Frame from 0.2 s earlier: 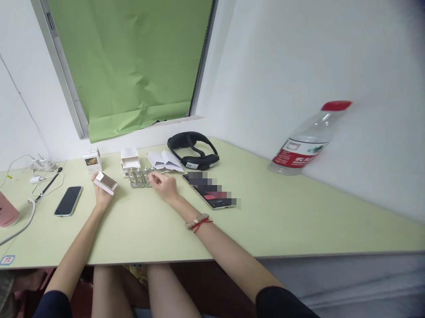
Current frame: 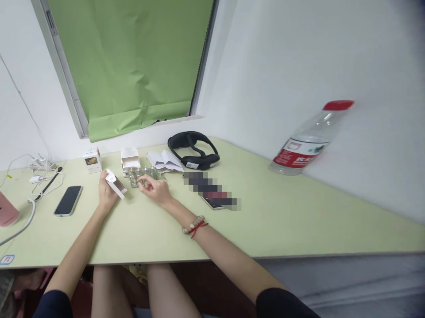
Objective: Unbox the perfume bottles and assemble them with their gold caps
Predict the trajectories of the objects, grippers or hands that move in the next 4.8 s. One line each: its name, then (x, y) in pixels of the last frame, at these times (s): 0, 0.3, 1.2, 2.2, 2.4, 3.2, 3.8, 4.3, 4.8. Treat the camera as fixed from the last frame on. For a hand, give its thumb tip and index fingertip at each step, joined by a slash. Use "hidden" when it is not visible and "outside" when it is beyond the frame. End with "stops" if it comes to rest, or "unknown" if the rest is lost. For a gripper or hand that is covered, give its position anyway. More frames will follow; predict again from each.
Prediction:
white perfume box with picture: (115, 185) (120, 186) (124, 183) (116, 183) (117, 183) (118, 184) (126, 188) (123, 186) (114, 148)
white cardboard insert: hidden hidden (131, 190) (159, 154) (179, 151) (167, 158) (162, 158) stops
left hand: (121, 187)/(109, 173) (126, 188)/(116, 175) (121, 188)/(122, 174) (112, 189)/(110, 173) (112, 190)/(111, 173) (115, 189)/(113, 173) (124, 193)/(124, 175) (120, 189)/(119, 175) (113, 184)/(106, 172)
right hand: (139, 183)/(137, 183) (131, 189)/(128, 186) (131, 195)/(133, 196) (173, 160)/(167, 160) (182, 157)/(177, 157) (176, 169)/(178, 160) (138, 191)/(125, 183) (134, 194)/(125, 194) (128, 157)/(117, 151)

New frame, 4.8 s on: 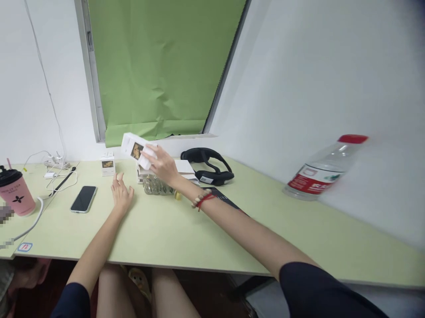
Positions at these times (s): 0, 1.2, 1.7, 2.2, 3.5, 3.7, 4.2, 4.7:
white perfume box with picture: (138, 150) (149, 157) (147, 161) (148, 161) (147, 160) stops
left hand: (129, 186)/(123, 174) (125, 187)/(127, 183) (125, 186)/(126, 184) (127, 187)/(129, 184) (131, 189)/(133, 186) stops
right hand: (149, 161)/(139, 154) (153, 156)/(151, 151) (149, 166)/(141, 164) (147, 164)/(142, 168) (149, 157)/(152, 159) (150, 157)/(150, 159) (150, 157)/(150, 160) (136, 157)/(137, 146)

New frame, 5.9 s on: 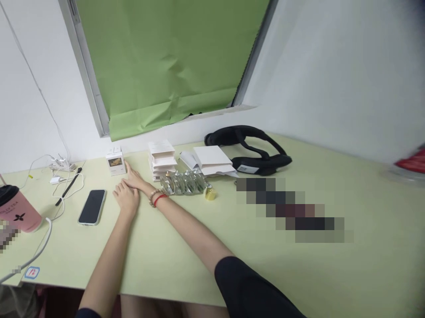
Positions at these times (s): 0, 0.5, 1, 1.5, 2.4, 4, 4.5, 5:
white perfume box with picture: (116, 163) (116, 163) (116, 163) (116, 163) (114, 164) (123, 183) (124, 184) (125, 187)
right hand: (123, 179)/(122, 160) (123, 177)/(123, 158) (125, 176)/(124, 162) (126, 174)/(124, 156) (121, 176)/(122, 172) (127, 194)/(125, 188) (133, 184)/(126, 178) (133, 184)/(127, 177)

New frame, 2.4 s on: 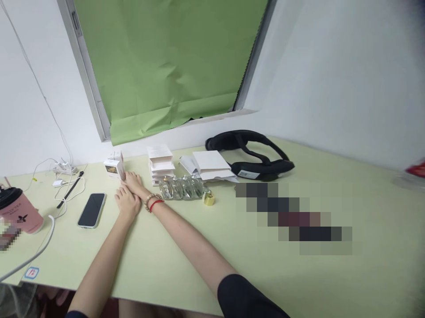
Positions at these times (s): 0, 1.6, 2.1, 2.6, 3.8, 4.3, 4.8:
white perfume box with picture: (115, 168) (124, 188) (125, 189) (126, 192) (128, 193) (126, 188) (119, 188)
right hand: (122, 180)/(123, 176) (126, 198)/(124, 193) (132, 188)/(125, 182) (132, 189)/(127, 181) (133, 188)/(129, 181) (131, 186)/(134, 188) (131, 179)/(134, 183)

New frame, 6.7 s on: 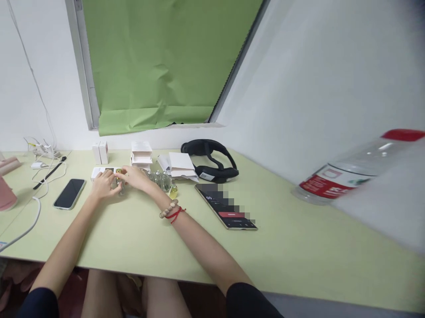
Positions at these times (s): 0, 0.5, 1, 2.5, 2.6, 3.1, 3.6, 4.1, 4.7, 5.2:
clear glass perfume bottle: (118, 185) (122, 189) (127, 186) (128, 189) stops
gold perfume cap: (120, 172) (122, 177) (129, 174) (192, 183) (192, 185) (186, 192) (181, 194) (178, 192) hidden hidden
gold spray pump with tube: hidden hidden hidden (125, 180) (125, 180) (126, 180) (126, 180) (126, 180) (130, 178) (135, 173)
left hand: (119, 182)/(118, 179) (126, 190)/(122, 193) (129, 188)/(123, 184) (130, 185)/(127, 180) (130, 185)/(127, 180) (130, 186)/(126, 185) (130, 186)/(126, 186) (131, 186)/(127, 185) (133, 188)/(131, 183) (133, 188)/(131, 180)
right hand: (115, 174)/(120, 177) (120, 182)/(125, 184) (127, 182)/(133, 186) (175, 184)/(183, 181) (175, 184)/(184, 182) (175, 194)/(181, 193) (177, 194)/(181, 193) (176, 194)/(180, 190) (131, 184)/(129, 179) (137, 179)/(134, 177)

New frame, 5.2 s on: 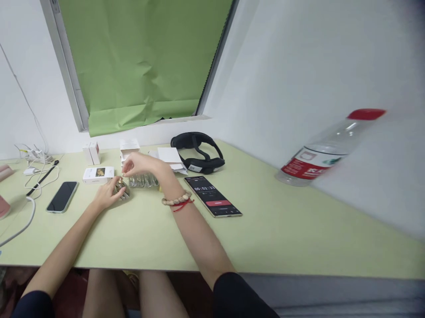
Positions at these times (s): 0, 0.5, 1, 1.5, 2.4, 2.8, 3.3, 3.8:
clear glass perfume bottle: (122, 190) (121, 185) (121, 183) (122, 181) stops
gold spray pump with tube: (124, 173) (148, 177) (168, 180) (164, 181) hidden hidden hidden hidden
left hand: (124, 188)/(122, 180) (123, 183)/(119, 179) (120, 181)/(117, 175) (125, 188)/(117, 189) (120, 189)/(119, 182) (115, 186)/(107, 172) (107, 179)/(107, 181) (93, 171)/(100, 179)

